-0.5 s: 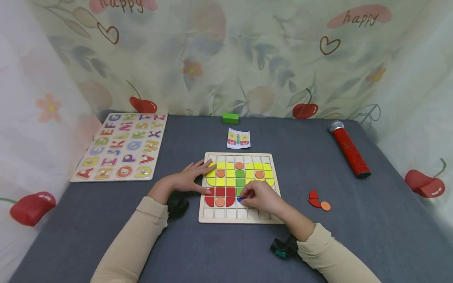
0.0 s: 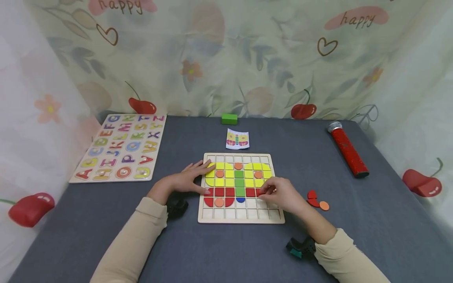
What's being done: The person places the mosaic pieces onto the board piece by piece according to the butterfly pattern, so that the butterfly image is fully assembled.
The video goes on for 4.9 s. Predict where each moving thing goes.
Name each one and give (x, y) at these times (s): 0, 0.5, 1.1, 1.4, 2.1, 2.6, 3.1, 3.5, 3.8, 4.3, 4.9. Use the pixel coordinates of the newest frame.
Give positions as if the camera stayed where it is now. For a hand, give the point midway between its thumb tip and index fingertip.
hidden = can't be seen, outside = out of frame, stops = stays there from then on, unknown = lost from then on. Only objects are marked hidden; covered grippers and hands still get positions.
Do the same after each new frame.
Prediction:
red quarter-circle mosaic piece: (314, 203) (313, 203) (312, 203) (312, 202) (272, 193) (252, 200) stops
orange round mosaic piece: (324, 205) (324, 205) (324, 205) (324, 205) (324, 205) (324, 205) (324, 205) (324, 205) (324, 206) (323, 207) (299, 198)
right hand: (259, 194) (298, 192) (310, 198) (309, 200) (270, 189) (252, 197) (250, 199) (260, 198) (289, 196) (318, 203) (296, 195)

